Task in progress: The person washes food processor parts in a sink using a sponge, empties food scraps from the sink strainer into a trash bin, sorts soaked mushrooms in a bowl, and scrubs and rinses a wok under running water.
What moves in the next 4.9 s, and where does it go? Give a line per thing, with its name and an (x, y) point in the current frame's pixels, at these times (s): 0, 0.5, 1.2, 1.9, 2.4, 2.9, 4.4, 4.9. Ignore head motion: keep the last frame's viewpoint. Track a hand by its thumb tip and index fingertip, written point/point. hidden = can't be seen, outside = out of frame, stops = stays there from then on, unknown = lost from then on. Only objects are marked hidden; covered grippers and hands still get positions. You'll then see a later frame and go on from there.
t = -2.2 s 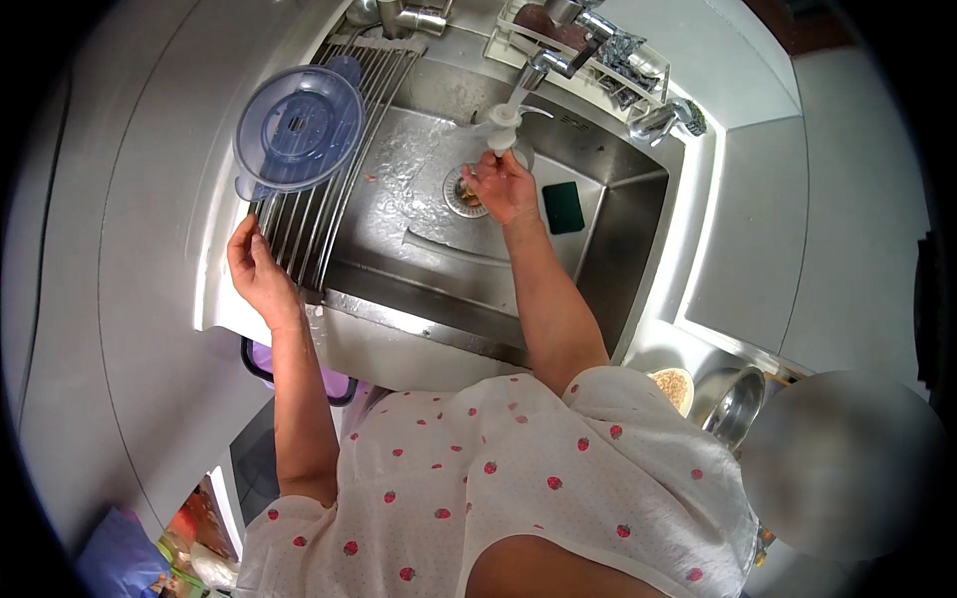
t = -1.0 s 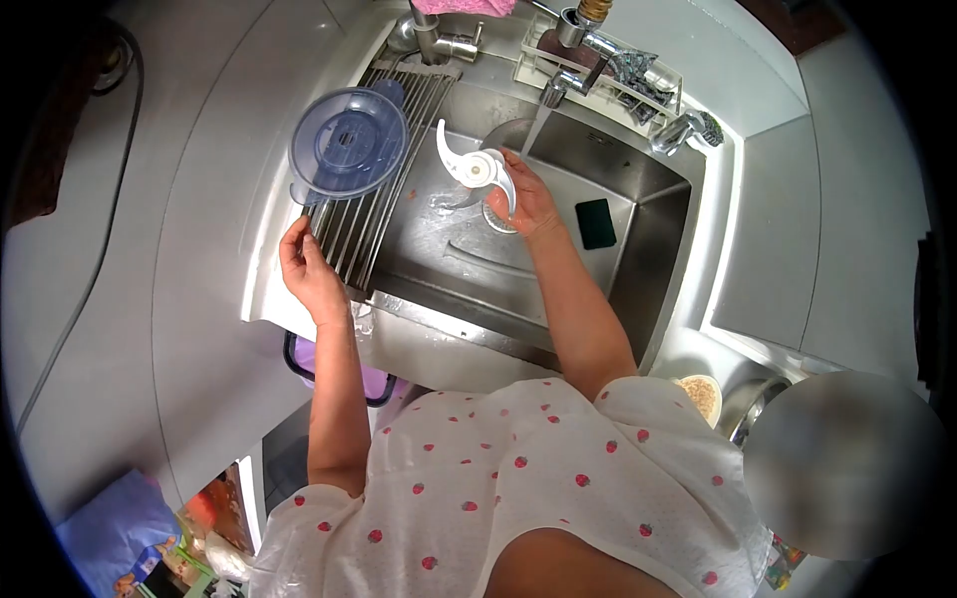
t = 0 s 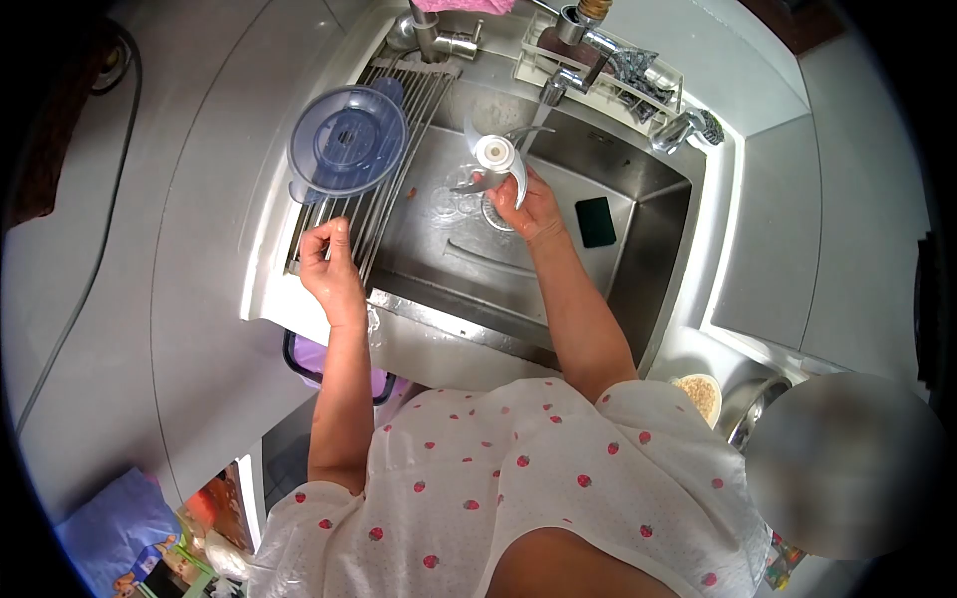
white food processor blade: (495, 154) (543, 136) (538, 131) (536, 131) (524, 138) (501, 159) (552, 147) (541, 138)
left hand: (337, 225)/(339, 227) (397, 232)/(395, 247) (386, 233)/(390, 249) (392, 230)/(394, 245) (381, 230)/(385, 245) (369, 232)/(376, 247) (361, 237)/(369, 251) (357, 242)/(363, 253)
right hand: (513, 166)/(501, 147) (558, 172)/(554, 165) (549, 168)/(548, 160) (546, 167)/(544, 161) (551, 167)/(548, 160) (529, 153)/(530, 154) (573, 171)/(563, 170) (556, 162)/(547, 161)

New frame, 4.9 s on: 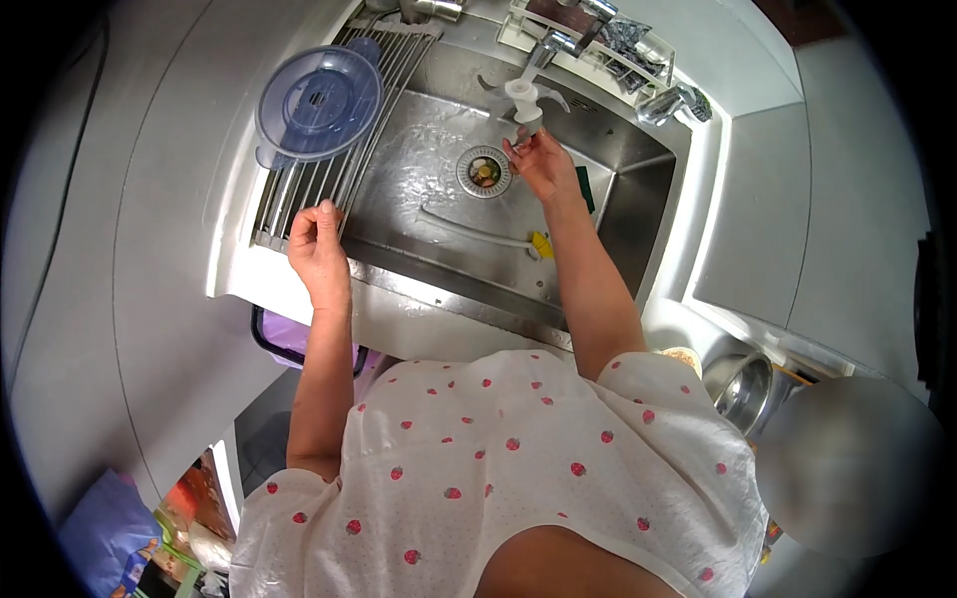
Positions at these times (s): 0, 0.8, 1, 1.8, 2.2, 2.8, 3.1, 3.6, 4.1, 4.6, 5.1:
white food processor blade: (525, 102) (522, 99) (514, 94) (493, 93) (489, 98) (511, 115) (481, 111) (357, 10) (355, 11) (349, 17) (351, 25)
right hand: (539, 127)/(530, 125) (535, 122)/(528, 125) (534, 120)/(525, 121) (520, 80)/(527, 89) (496, 88)/(508, 85) (522, 101)/(533, 105) (492, 93)/(500, 94) (354, 2)/outside outside outside (517, 88)/(508, 89)

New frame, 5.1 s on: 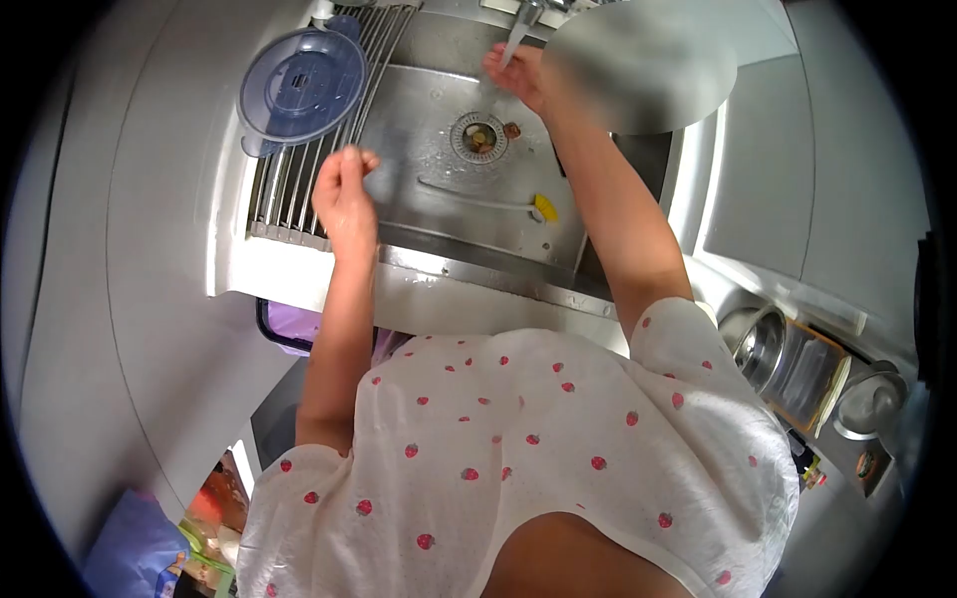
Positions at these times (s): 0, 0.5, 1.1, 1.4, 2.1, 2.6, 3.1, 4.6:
long-handled brush with yellow head: (490, 202) (490, 202) (490, 202) (494, 186) (555, 113) stops
round reddish-brown food scrap: (511, 130) (511, 130) (511, 130) (511, 130) (509, 130) (483, 138) hidden hidden
left hand: (350, 150)/(369, 157) (495, 45)/(505, 50) (460, 65)/(464, 60) (440, 109)/(447, 106) (424, 132)/(434, 130) (420, 147)/(429, 145) (417, 151)/(427, 148) (449, 138)/(437, 135)
right hand: (506, 48)/(496, 51) (526, 86)/(517, 89) (498, 171)/(499, 169) (520, 196)/(520, 195) (518, 132)/(516, 126) (494, 141)/(492, 127) (495, 146)/(497, 141) (483, 129)/(477, 123)

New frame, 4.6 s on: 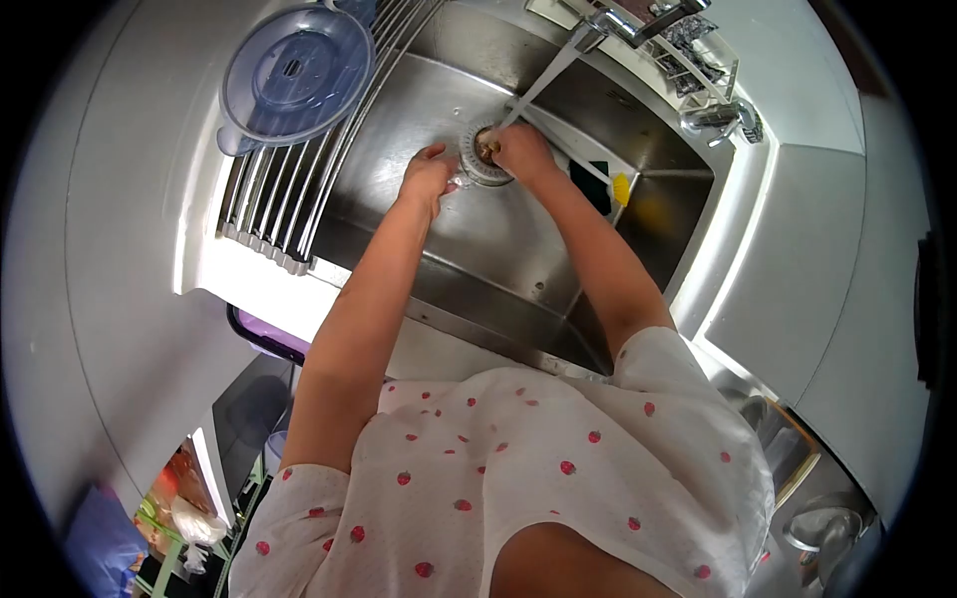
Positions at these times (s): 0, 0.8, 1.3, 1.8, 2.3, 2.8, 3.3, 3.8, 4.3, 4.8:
round metal sink strainer: (486, 155) (451, 115) (486, 124) (500, 119) (505, 109) (500, 98) (490, 106) (464, 165) (407, 238) (266, 352)
round reddish-brown food scrap: hidden (495, 131) (540, 141) hidden hidden hidden hidden hidden hidden hidden
left hand: (457, 158)/(445, 150) (442, 129)/(442, 115) (469, 137)/(471, 125) (483, 132)/(478, 116) (500, 106)/(500, 93) (483, 114)/(478, 96) (474, 115)/(476, 99) (436, 168)/(441, 154) (366, 249)/(379, 234) (244, 369)/(245, 346)
right hand: (498, 151)/(494, 142) (550, 188)/(550, 180) (523, 144)/(535, 133) (551, 67)/(540, 67) (505, 37)/(514, 16) outside (466, 25)/outside (528, 149)/(493, 148) (482, 221)/(443, 214) (286, 349)/(272, 333)

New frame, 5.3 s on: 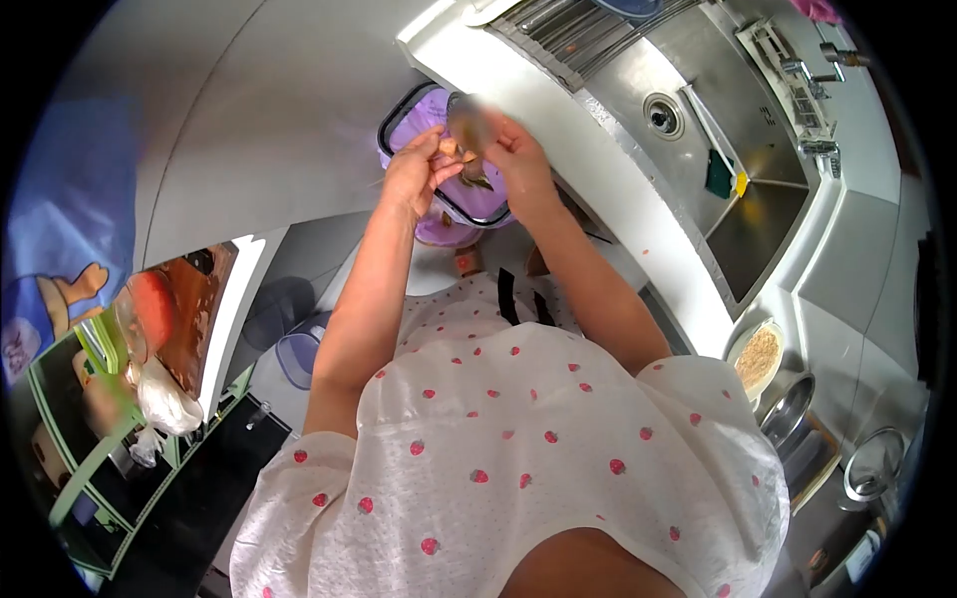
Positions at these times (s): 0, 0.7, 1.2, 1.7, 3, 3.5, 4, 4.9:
round metal sink strainer: (470, 127) (470, 138) (459, 162) (452, 174) (452, 187) (525, 120) (695, 89) (759, 80)
left hand: (436, 133)/(448, 131) (419, 152)/(422, 147) (413, 159)/(416, 153) (407, 159)/(414, 153) (410, 158)/(417, 151) (465, 100)/(485, 89) (668, 66)/(669, 57) (739, 70)/(737, 61)
right hand: (479, 142)/(473, 117) (474, 153)/(479, 131) (455, 175)/(449, 161) (454, 173)/(449, 162) (450, 187)/(448, 179) (567, 125)/(549, 108) (722, 108)/(708, 99) (746, 3)/outside

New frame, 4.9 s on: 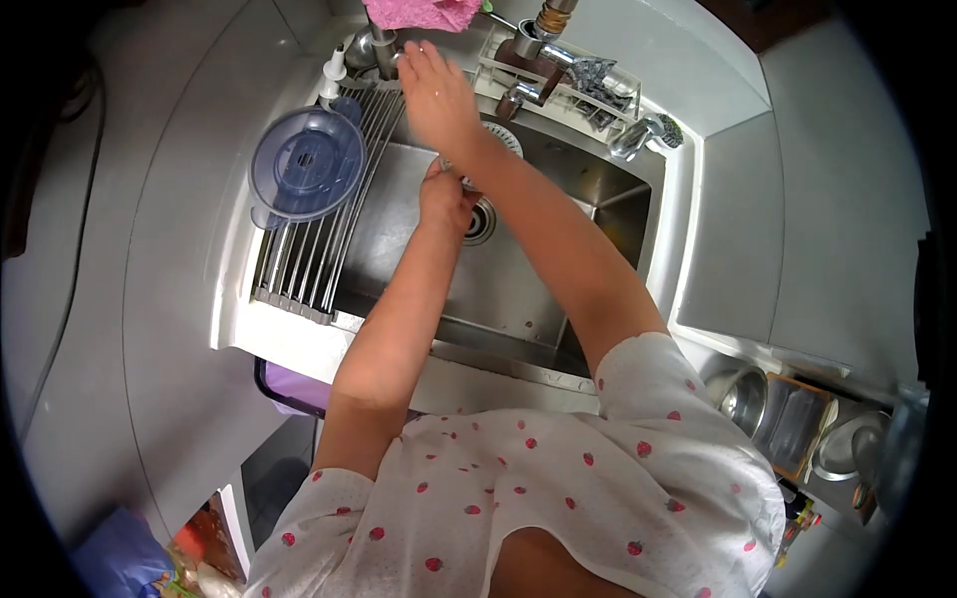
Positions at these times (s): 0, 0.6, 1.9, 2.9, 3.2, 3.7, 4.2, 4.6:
round metal sink strainer: (495, 147) (467, 165) (475, 169) (477, 249) (484, 245) (489, 232) (468, 198) (469, 183)
left hand: (464, 160)/(461, 147) (463, 158)/(454, 150) (441, 156)/(450, 154) (416, 205)/(412, 195) (415, 205)/(417, 198) (448, 176)/(461, 181) (426, 155)/(429, 158) (448, 184)/(446, 177)
right hand: (414, 81)/(409, 59) (429, 72)/(430, 58) (501, 159)/(486, 155) (482, 251)/(482, 238) (485, 250)/(488, 239) (493, 226)/(497, 216) (486, 188)/(485, 183) (502, 179)/(495, 178)

